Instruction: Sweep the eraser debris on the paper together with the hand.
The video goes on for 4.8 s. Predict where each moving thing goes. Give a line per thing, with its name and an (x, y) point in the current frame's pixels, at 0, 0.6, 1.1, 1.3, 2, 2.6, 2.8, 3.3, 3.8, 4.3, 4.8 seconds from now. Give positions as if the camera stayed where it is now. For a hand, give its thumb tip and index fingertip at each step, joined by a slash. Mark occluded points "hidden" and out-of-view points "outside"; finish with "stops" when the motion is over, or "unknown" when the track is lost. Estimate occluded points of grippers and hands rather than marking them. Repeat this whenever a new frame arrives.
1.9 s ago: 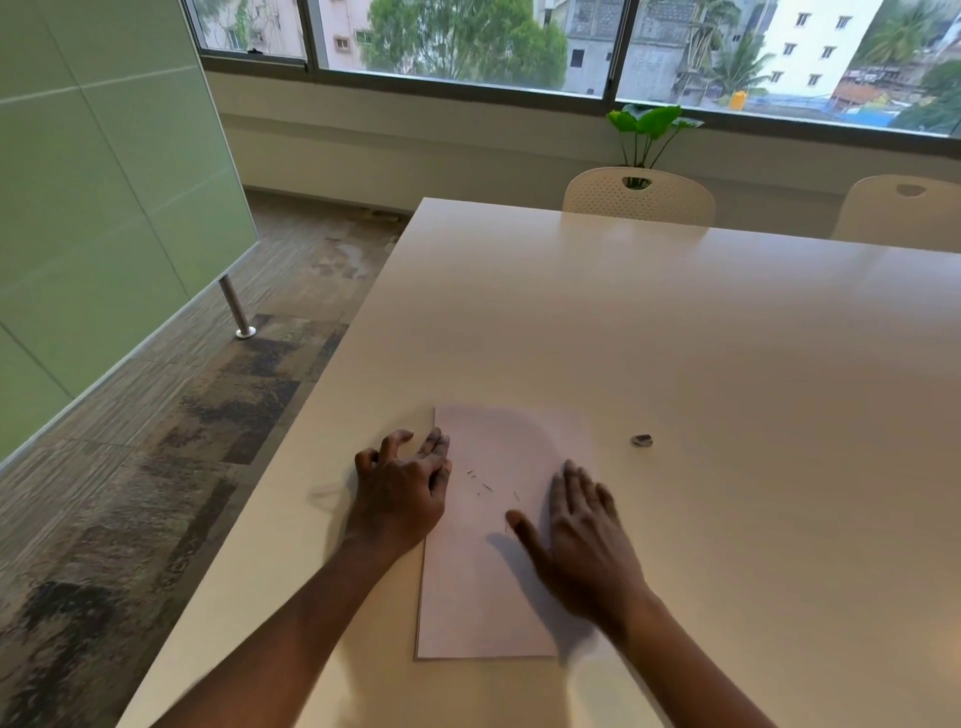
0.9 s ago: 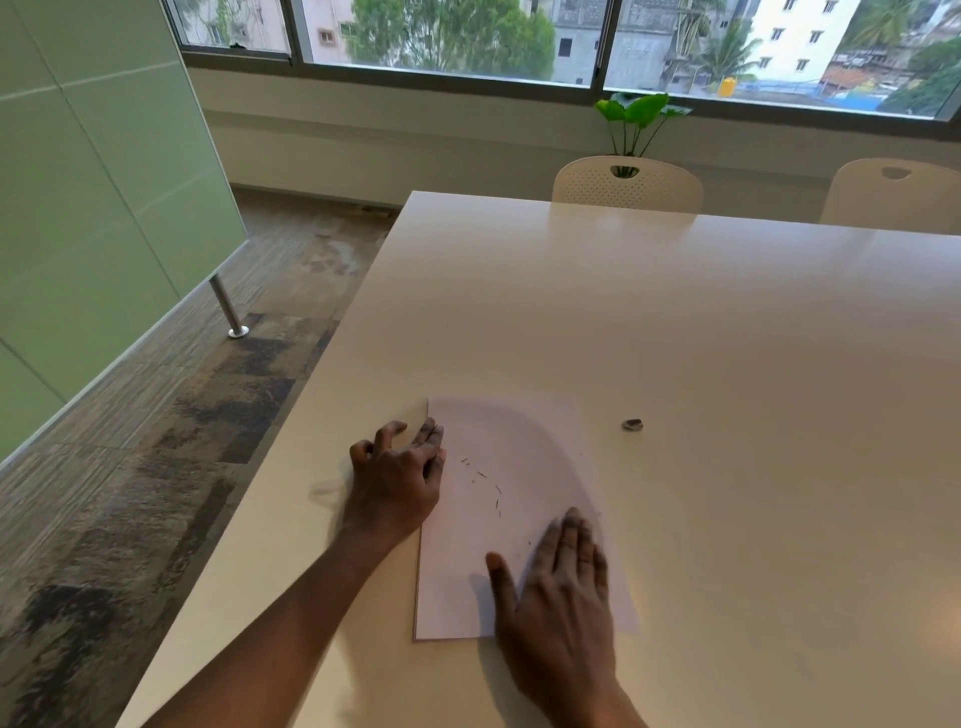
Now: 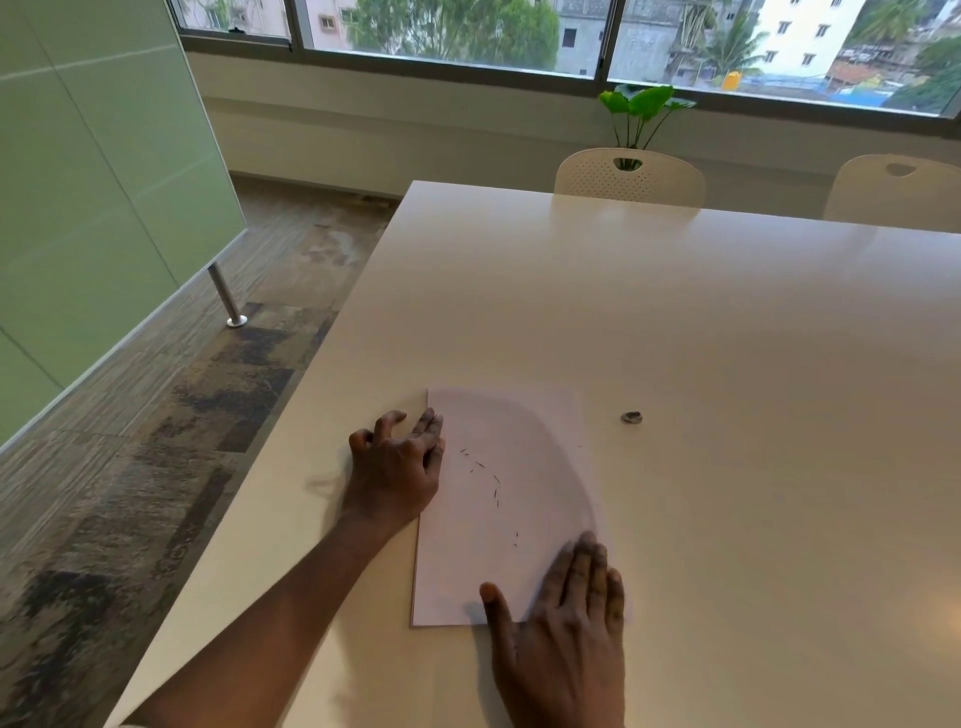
dark eraser debris: (486, 474) (486, 474) (486, 474) (486, 474) (484, 471) (478, 476) (477, 466) (470, 458) (470, 464) (470, 470) (469, 476)
right hand: (495, 587)/(583, 534) (441, 613)/(532, 583) (446, 598)/(540, 549) (394, 580)/(485, 514) (483, 635)/(446, 534) (496, 559)/(465, 506) (506, 510)/(489, 457) (445, 518)/(479, 448) (445, 505)/(443, 444) (473, 518)/(474, 459) (432, 531)/(482, 461)

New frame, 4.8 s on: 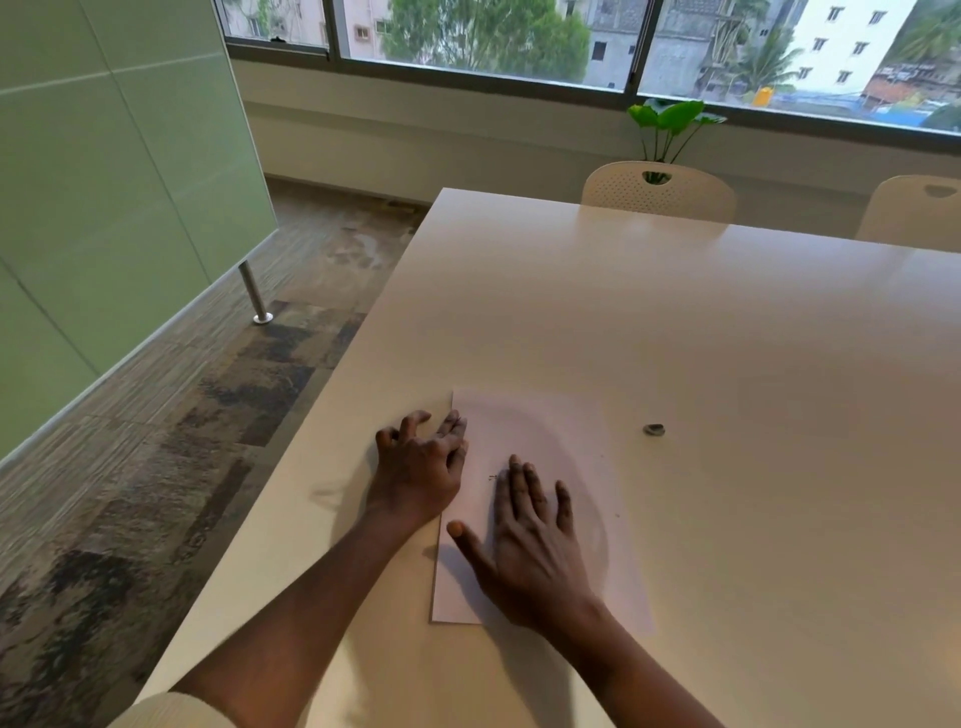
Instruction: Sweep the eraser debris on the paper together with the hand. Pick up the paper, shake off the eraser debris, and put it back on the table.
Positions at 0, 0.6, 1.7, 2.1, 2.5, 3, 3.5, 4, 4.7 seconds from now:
white paper: (533, 501) (533, 501) (533, 501) (532, 503) (532, 505) (528, 503) (532, 492) (530, 468) (539, 418)
dark eraser debris: (493, 477) (495, 480) (495, 480) (495, 480) (495, 480) (495, 480) (495, 476) (493, 449) (485, 454)
left hand: (461, 444)/(457, 429) (461, 443)/(459, 419) (414, 444)/(398, 427) (469, 450)/(461, 455) (466, 450)/(455, 441) (467, 440)/(459, 436) (458, 455)/(471, 441) (458, 426)/(470, 413) (436, 396)/(449, 371)
right hand: (455, 529)/(505, 464) (538, 505)/(527, 485) (604, 474)/(609, 458) (600, 504)/(592, 486) (598, 504)/(590, 488) (594, 501)/(587, 488) (598, 464)/(625, 450) (603, 455)/(599, 438) (633, 423)/(630, 405)

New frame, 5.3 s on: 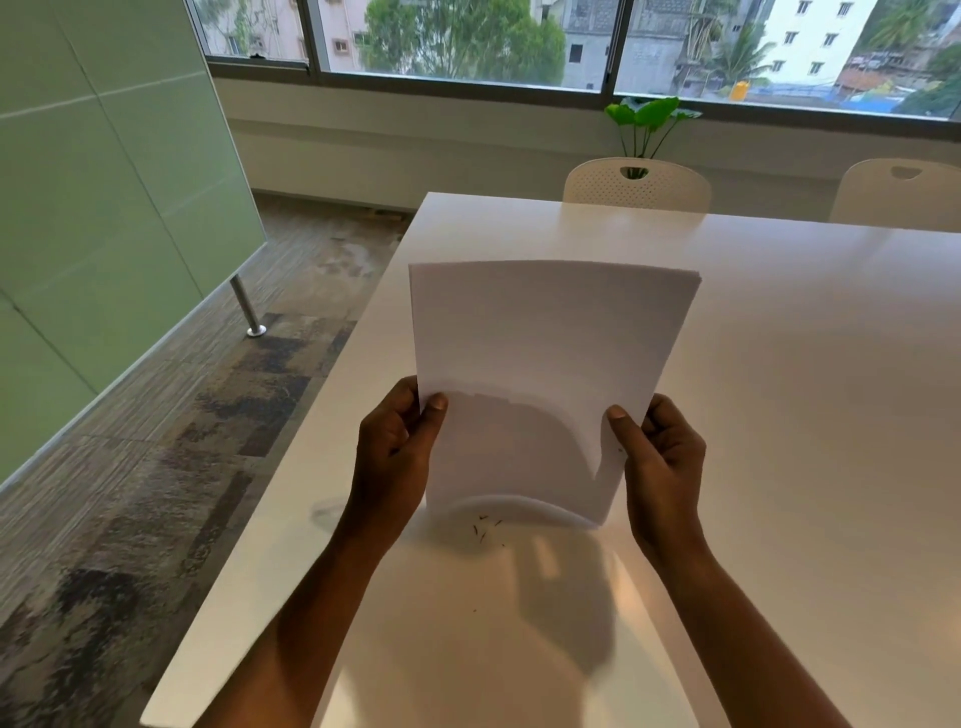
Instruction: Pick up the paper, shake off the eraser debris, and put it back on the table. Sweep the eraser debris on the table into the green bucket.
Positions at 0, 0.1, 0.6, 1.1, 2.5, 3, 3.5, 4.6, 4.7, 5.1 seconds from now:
white paper: (533, 402) (535, 390) (539, 379) (531, 374) (518, 405) stops
left hand: (439, 397)/(453, 383) (436, 391)/(451, 377) (440, 387)/(455, 390) (432, 394)/(441, 373) (455, 396)/(452, 420) (481, 464)/(463, 441) (471, 479)/(461, 450) (388, 469)/(379, 444) stops
right hand: (617, 410)/(612, 398) (621, 404)/(615, 394) (620, 400)/(615, 383) (610, 401)/(602, 392) (576, 399)/(575, 410) (575, 489)/(587, 441) (582, 480)/(589, 452) (489, 579)/(544, 502) (485, 577)/(544, 505) (382, 577)/(448, 497)

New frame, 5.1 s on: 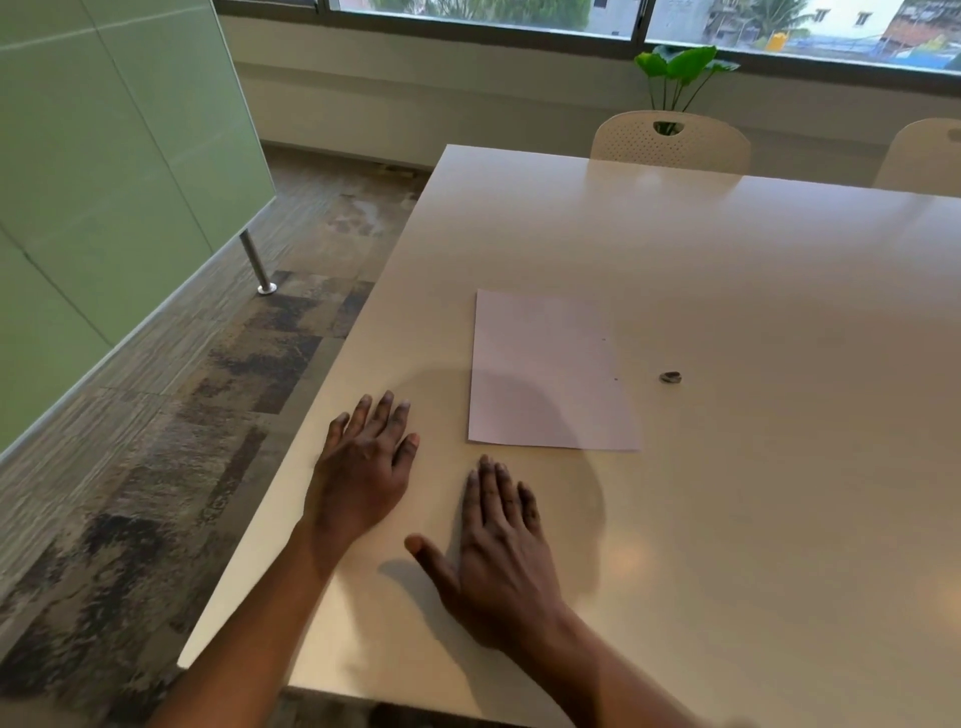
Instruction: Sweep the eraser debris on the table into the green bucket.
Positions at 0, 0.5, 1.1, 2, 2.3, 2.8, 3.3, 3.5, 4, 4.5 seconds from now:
dark eraser debris: (505, 492) (505, 492) (505, 492) (465, 485) (443, 485) (438, 487) (433, 490) (433, 490) (433, 490) hidden
left hand: (413, 436)/(404, 401) (410, 436)/(403, 402) (408, 435)/(402, 399) (409, 436)/(401, 399) (405, 434)/(402, 398) (404, 431)/(401, 401) (403, 431)/(400, 402) (405, 431)/(402, 402) (379, 439)/(376, 414) (379, 439)/(377, 407)
right hand: (413, 539)/(476, 462) (470, 547)/(544, 476) (442, 630)/(542, 539) (430, 540)/(479, 461) (429, 517)/(460, 445) (384, 527)/(442, 458) (525, 494)/(590, 458) (421, 520)/(487, 461) (468, 615)/(441, 518) (434, 565)/(405, 485)

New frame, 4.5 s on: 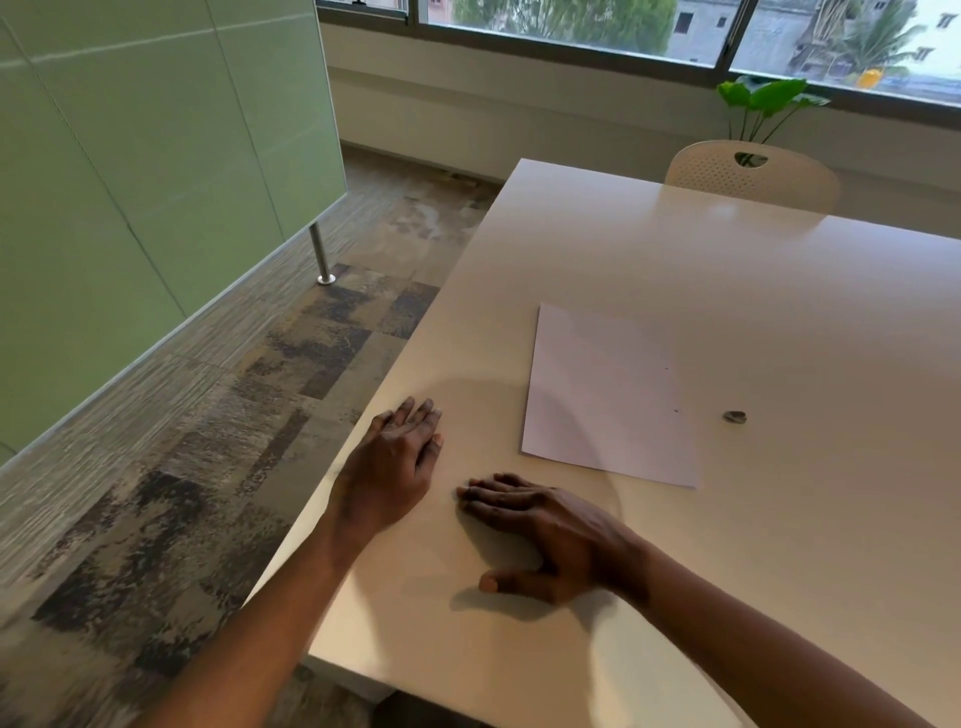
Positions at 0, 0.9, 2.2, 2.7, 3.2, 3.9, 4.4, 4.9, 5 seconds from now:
dark eraser debris: hidden hidden (475, 494) (464, 464) (466, 464) (465, 463) (457, 462) (449, 460) (449, 460)
right hand: (482, 569)/(460, 485) (463, 463)/(496, 371) (465, 441)/(476, 447) (466, 495)/(478, 419) (459, 476)/(478, 397) (418, 517)/(474, 442) (422, 504)/(448, 434) (437, 486)/(473, 423) (436, 491)/(474, 426)

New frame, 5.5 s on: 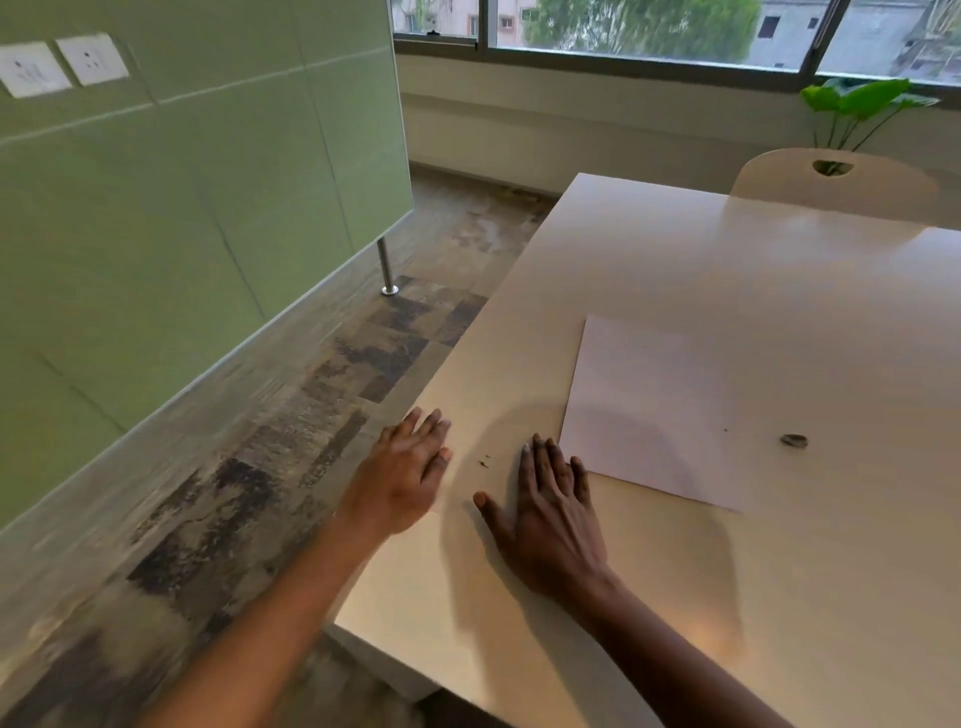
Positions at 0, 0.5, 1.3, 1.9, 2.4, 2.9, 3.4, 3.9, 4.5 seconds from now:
left hand: (447, 445)/(447, 414) (439, 453)/(442, 420) (445, 461)/(449, 418) (441, 446)/(451, 414) (437, 448)/(451, 416) (391, 406)/(413, 383) (308, 386)/(317, 392) (326, 487)/(328, 499) (353, 542)/(355, 541)
right hand: (483, 495)/(529, 437) (516, 477)/(535, 437) (530, 481)/(538, 453) (529, 479)/(537, 453) (514, 473)/(524, 448) (413, 387)/(441, 362) (352, 369)/(369, 366) (389, 510)/(379, 511) (414, 572)/(418, 584)

